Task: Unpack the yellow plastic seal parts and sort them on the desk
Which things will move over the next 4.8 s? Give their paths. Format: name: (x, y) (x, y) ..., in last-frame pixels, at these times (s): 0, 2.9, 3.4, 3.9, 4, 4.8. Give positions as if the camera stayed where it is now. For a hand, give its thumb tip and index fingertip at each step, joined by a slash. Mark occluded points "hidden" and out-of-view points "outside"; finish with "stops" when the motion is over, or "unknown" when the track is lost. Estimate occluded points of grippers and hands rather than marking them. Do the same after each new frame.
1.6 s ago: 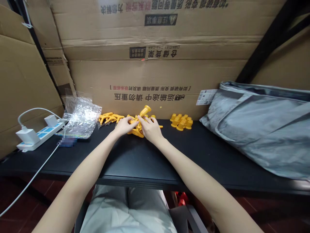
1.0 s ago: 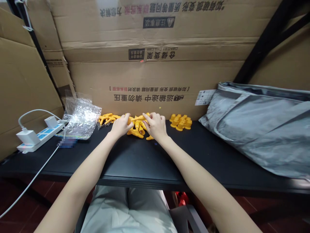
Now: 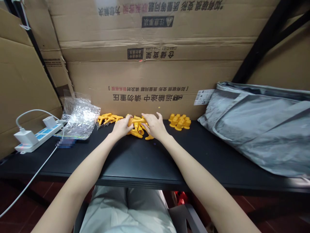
yellow T-handle corkscrew: (130, 120) (105, 110) (103, 113) (102, 115) (102, 115) hidden
yellow flared plastic sleeve: (142, 120) (172, 117) stops
yellow T-handle corkscrew: (150, 137) (150, 137) (150, 137) (151, 137) (152, 137) (129, 120)
yellow flared plastic sleeve: hidden (143, 125) (143, 125) (144, 126) (145, 125) (145, 115)
left hand: (132, 124)/(132, 118) (108, 115)/(111, 112) unknown
right hand: (144, 123)/(141, 116) (172, 118)/(171, 118) (160, 119)/(158, 120) (145, 129)/(148, 130) (146, 128)/(148, 129) (136, 117)/(138, 116)

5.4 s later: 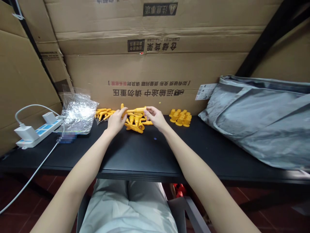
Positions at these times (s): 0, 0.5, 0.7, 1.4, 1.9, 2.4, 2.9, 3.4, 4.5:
yellow T-handle corkscrew: (124, 111) (124, 110) (124, 111) (126, 112) (124, 114) (122, 115) (119, 112) (113, 110) (110, 109)
yellow flared plastic sleeve: (140, 110) (142, 111) (142, 112) (143, 116) (149, 113) (167, 114) (174, 119) (173, 115) hidden
left hand: (126, 114)/(127, 109) (127, 115)/(127, 109) (126, 115)/(127, 109) (127, 117)/(129, 112) (127, 117)/(127, 113) (124, 117)/(125, 113) (121, 116)/(123, 113) (115, 114)/(118, 109) (113, 112)/(112, 110)
right hand: (143, 110)/(144, 110) (146, 111)/(144, 108) (145, 111)/(144, 110) (143, 118)/(141, 114) (149, 116)/(149, 112) (164, 117)/(166, 116) (172, 121)/(177, 118) (171, 118)/(176, 114) (162, 118)/(162, 116)

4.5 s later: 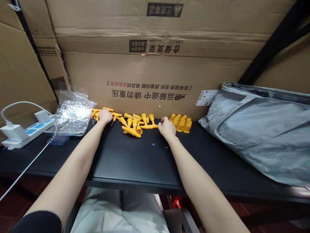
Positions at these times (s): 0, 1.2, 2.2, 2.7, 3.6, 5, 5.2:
yellow T-handle corkscrew: hidden (123, 107) (126, 111) (128, 113) (124, 122) stops
yellow flared plastic sleeve: (123, 121) (123, 119) (138, 118) (140, 121) (138, 123) stops
left hand: (110, 113)/(110, 112) (125, 116)/(125, 119) unknown
right hand: (161, 123)/(161, 121) (160, 123)/(158, 122) (142, 121)/(141, 119) (139, 123)/(138, 120) (137, 124)/(136, 122) stops

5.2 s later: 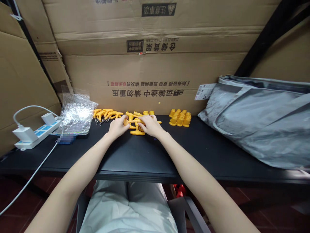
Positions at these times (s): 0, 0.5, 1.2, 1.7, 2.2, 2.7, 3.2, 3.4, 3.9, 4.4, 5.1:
yellow T-handle corkscrew: (127, 121) (125, 120) (122, 118) (113, 107) (110, 109) (109, 110) stops
yellow flared plastic sleeve: (140, 121) (154, 115) (168, 117) stops
yellow T-handle corkscrew: (132, 127) (132, 127) (132, 127) (132, 127) (132, 127) (132, 127) (131, 126) (128, 124) (127, 115) stops
yellow flared plastic sleeve: (131, 118) (131, 118) (131, 118) (131, 118) (131, 118) (131, 118) (131, 118) (131, 117) (137, 110) (139, 118) (141, 118)
left hand: (128, 124)/(127, 119) (126, 123)/(126, 119) (124, 120)/(124, 117) (115, 110)/(116, 108) (111, 116)/(112, 110) (112, 112)/(113, 110) (132, 125)/(129, 124) (128, 123)/(126, 122) (128, 115)/(128, 116) (130, 120)/(131, 118) (129, 121)/(128, 113)
right hand: (139, 123)/(138, 120) (152, 116)/(154, 115) (168, 120)/(168, 119) (165, 123)/(164, 122) (165, 123)/(164, 122) (165, 122)/(163, 121) (164, 121)/(162, 121) (163, 120)/(160, 120) (144, 118)/(143, 105) (141, 121)/(139, 117) (142, 120)/(140, 115)

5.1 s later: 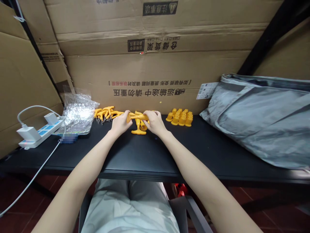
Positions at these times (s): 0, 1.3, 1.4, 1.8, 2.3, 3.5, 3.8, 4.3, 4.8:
yellow T-handle corkscrew: (129, 117) (129, 118) (129, 119) (130, 119) (130, 119) (126, 117) (122, 116) (112, 109) (107, 107)
yellow flared plastic sleeve: (142, 117) (142, 118) (142, 119) (142, 119) (143, 119) (170, 117) (171, 117) (170, 118) hidden
left hand: (130, 120)/(130, 113) (131, 121)/(130, 114) (131, 121)/(130, 114) (131, 121)/(131, 114) (131, 122)/(131, 114) (127, 120)/(127, 116) (123, 119)/(123, 116) (115, 116)/(117, 110) (110, 113)/(112, 108)
right hand: (143, 119)/(141, 115) (141, 121)/(139, 116) (141, 121)/(140, 117) (141, 121)/(140, 116) (143, 122)/(141, 119) (168, 118)/(171, 117) (169, 120)/(173, 115) (170, 118)/(174, 114) (157, 117)/(157, 114)

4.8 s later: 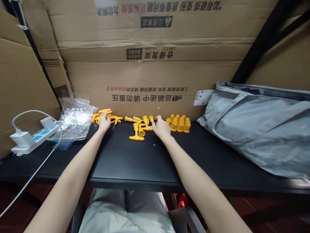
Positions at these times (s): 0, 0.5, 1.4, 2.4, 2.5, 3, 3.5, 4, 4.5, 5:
yellow T-handle corkscrew: (136, 122) (136, 122) (136, 122) (134, 117) (131, 112) (131, 115) (127, 125) stops
yellow flared plastic sleeve: (128, 119) (128, 119) (128, 119) (127, 118) (125, 116) (142, 123) (140, 125) stops
left hand: (108, 118)/(110, 113) (108, 118)/(109, 115) (109, 116)/(110, 115) (129, 117)/(131, 119) (129, 115)/(130, 116) (138, 118)/(136, 115) (128, 126)/(130, 121) stops
right hand: (155, 123)/(155, 119) (152, 124)/(151, 121) (151, 124)/(151, 123) (150, 125)/(149, 124) (150, 125)/(149, 123) (140, 125)/(139, 119) (140, 128)/(138, 123) stops

